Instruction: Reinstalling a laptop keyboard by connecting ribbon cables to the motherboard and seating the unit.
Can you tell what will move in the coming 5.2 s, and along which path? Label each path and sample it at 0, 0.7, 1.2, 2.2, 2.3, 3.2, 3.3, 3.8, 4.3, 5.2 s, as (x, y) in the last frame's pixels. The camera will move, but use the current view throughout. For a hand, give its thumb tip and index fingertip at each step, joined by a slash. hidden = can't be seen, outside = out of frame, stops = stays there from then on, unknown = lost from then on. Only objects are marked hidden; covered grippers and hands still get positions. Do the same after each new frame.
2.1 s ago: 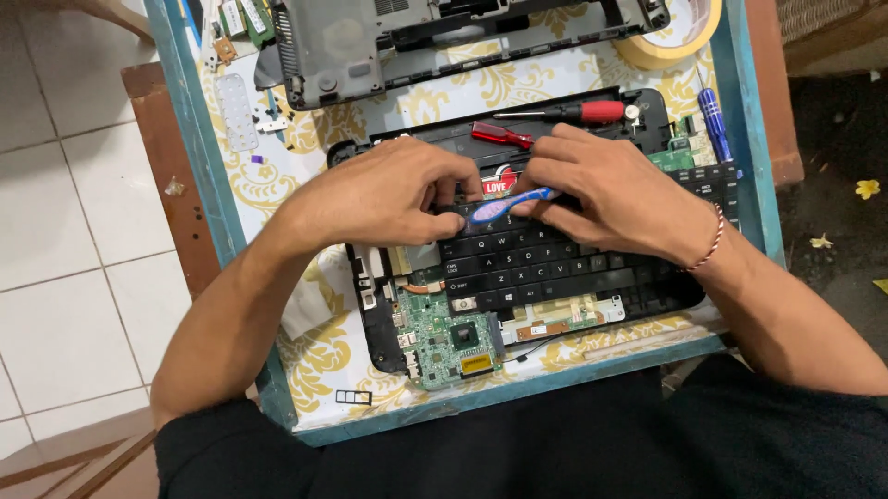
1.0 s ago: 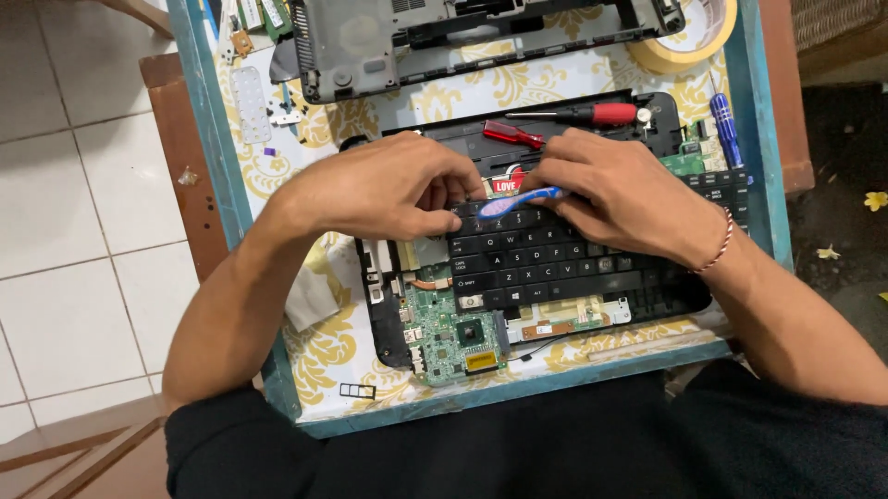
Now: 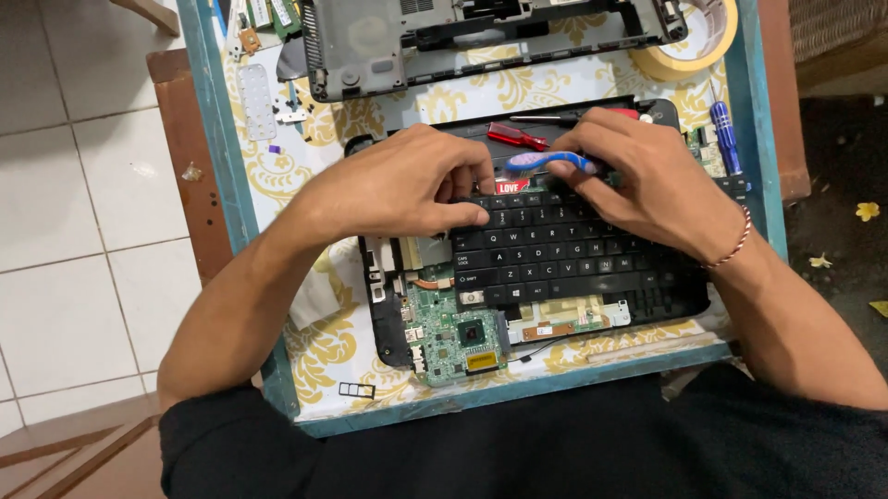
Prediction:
blue and pink toothbrush: (580, 162) (599, 201) (573, 199) (541, 220) (539, 222) (537, 171) (543, 165) (540, 160) (543, 167) (529, 178)
left hand: (487, 221)/(482, 202) (516, 227)/(515, 193) (506, 219)/(517, 198) (507, 227)/(522, 194) (497, 222)/(520, 193) (502, 224)/(504, 211) (500, 223)/(515, 212) (500, 225)/(518, 212) (500, 227)/(505, 205) (497, 225)/(490, 212)
right hand: (556, 173)/(556, 157) (577, 214)/(564, 200) (551, 216)/(546, 205) (526, 235)/(521, 212) (524, 236)/(516, 211) (511, 229)/(525, 216) stops

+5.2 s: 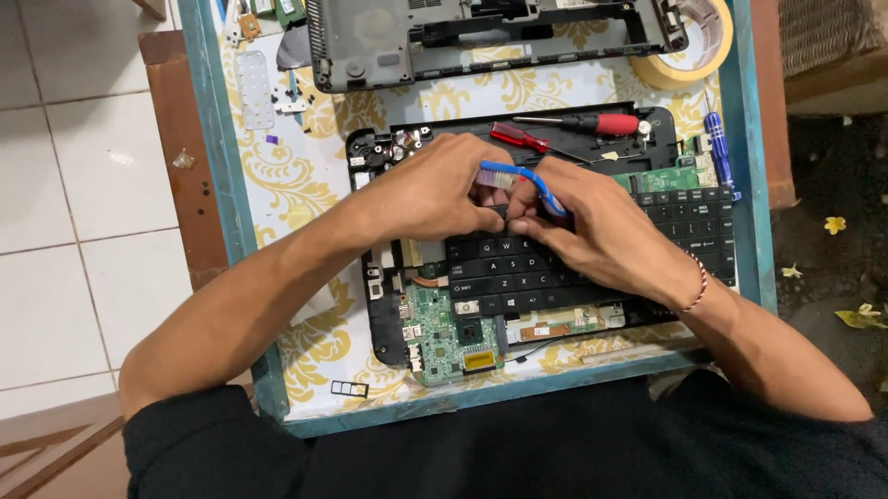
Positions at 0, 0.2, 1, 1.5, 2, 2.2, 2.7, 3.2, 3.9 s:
blue and pink toothbrush: (533, 177) (536, 176) (527, 230) (530, 281) (529, 287) (538, 254) (505, 224) (496, 229) (546, 212)
left hand: (499, 224)/(493, 210) (498, 223)/(498, 215) (504, 225)/(513, 207) (490, 227)/(519, 192) (488, 230)/(516, 191) (490, 234)/(515, 191) (488, 217)/(499, 203) (483, 215)/(488, 199) (489, 234)/(499, 200)
right hand: (513, 227)/(521, 217) (513, 228)/(517, 220) (524, 231)/(516, 213) (537, 241)/(505, 217) (534, 240)/(502, 226) (549, 239)/(511, 214) (525, 237)/(501, 228) (520, 237)/(495, 230) (547, 221)/(524, 206)

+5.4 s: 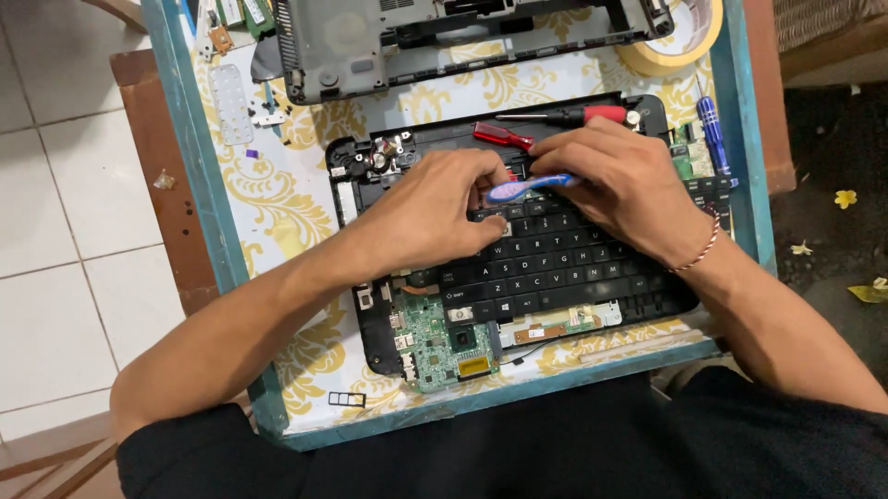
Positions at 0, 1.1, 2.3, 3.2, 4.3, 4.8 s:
blue and pink toothbrush: (563, 180) (579, 253) (566, 271) (566, 266) (559, 206) (566, 214)
left hand: (503, 223)/(501, 205) (494, 221)/(505, 207) (489, 219)/(505, 207) (486, 220)/(507, 201) (479, 221)/(508, 206) (478, 221)/(507, 204)
right hand: (539, 184)/(540, 171) (551, 256)/(521, 237) (552, 257)/(517, 233) (550, 245)/(517, 228) (569, 212)/(604, 205) (582, 213)/(597, 201)

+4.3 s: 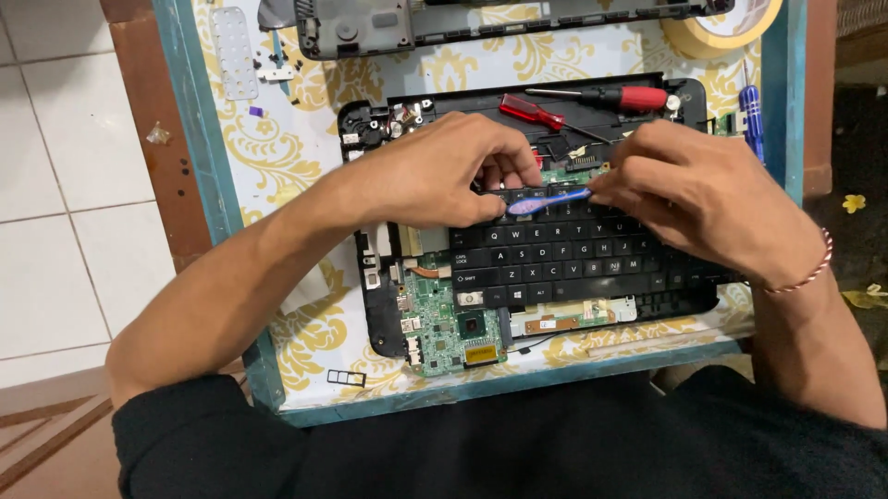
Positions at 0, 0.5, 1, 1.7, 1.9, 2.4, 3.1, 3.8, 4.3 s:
blue and pink toothbrush: (588, 194) (595, 202) (591, 196) (590, 209) (602, 208) (593, 194) (604, 209) (591, 201) (602, 195)
right hand: (599, 201)/(639, 196) (613, 203)/(631, 191) (610, 202)/(627, 190) (604, 219)/(605, 202) (614, 215)/(631, 203) (599, 203)/(615, 190) (611, 221)/(635, 212) (591, 200)/(625, 203) (603, 203)/(630, 198)

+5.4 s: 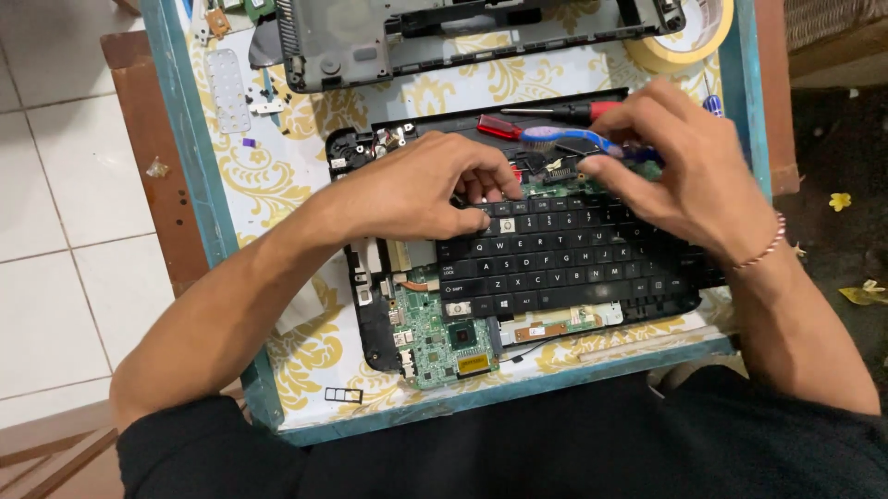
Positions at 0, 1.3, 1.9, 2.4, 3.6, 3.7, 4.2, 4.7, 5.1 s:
blue and pink toothbrush: (599, 141) (566, 239) (585, 208) (600, 139) (540, 211) (536, 212) (531, 197) (530, 184) (535, 182)
left hand: (486, 219)/(514, 201) (527, 165)/(534, 180) (517, 170)/(517, 187) (527, 187)/(533, 172) (520, 221)/(498, 208) (519, 221)/(498, 208) (514, 218)/(480, 205) (505, 225)/(489, 202) (501, 223)/(480, 208)
right hand: (585, 162)/(601, 133) (562, 192)/(551, 177) (534, 171)/(525, 158) (548, 166)/(550, 148) (532, 239)/(515, 221) (527, 238)/(517, 223) (514, 236)/(517, 221) (518, 232)/(527, 219) (524, 226)/(533, 217)

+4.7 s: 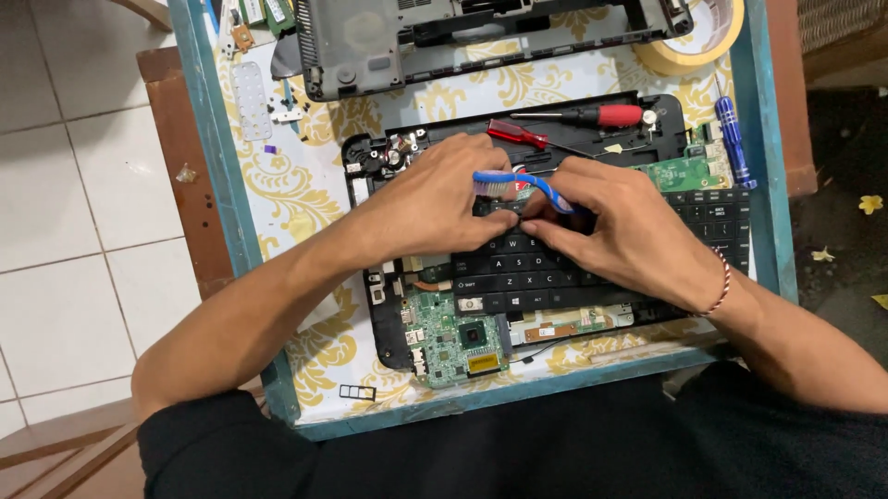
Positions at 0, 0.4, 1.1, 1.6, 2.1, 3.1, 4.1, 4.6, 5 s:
blue and pink toothbrush: (538, 183) (543, 181) (563, 203) (569, 203) (570, 198) (615, 163) (645, 131) (686, 122) (660, 123)
black laptop keyboard: (601, 249) (606, 249) (616, 246) (616, 247) (621, 242) (610, 228) (610, 212) (589, 194) (574, 192)
left hand: (514, 224)/(498, 201) (510, 221)/(489, 206) (516, 228)/(494, 231) (521, 226)/(502, 227) (518, 223)/(502, 226) (532, 204)/(508, 204) (533, 174)/(534, 172) (514, 143)/(514, 141) (499, 143)/(496, 146)
right hand: (527, 230)/(536, 217) (532, 224)/(541, 215) (536, 230)/(535, 198) (548, 224)/(539, 195) (544, 226)/(535, 190) (606, 172)/(598, 163) (620, 138)/(600, 114) (651, 108)/(703, 140) (624, 104)/(657, 123)

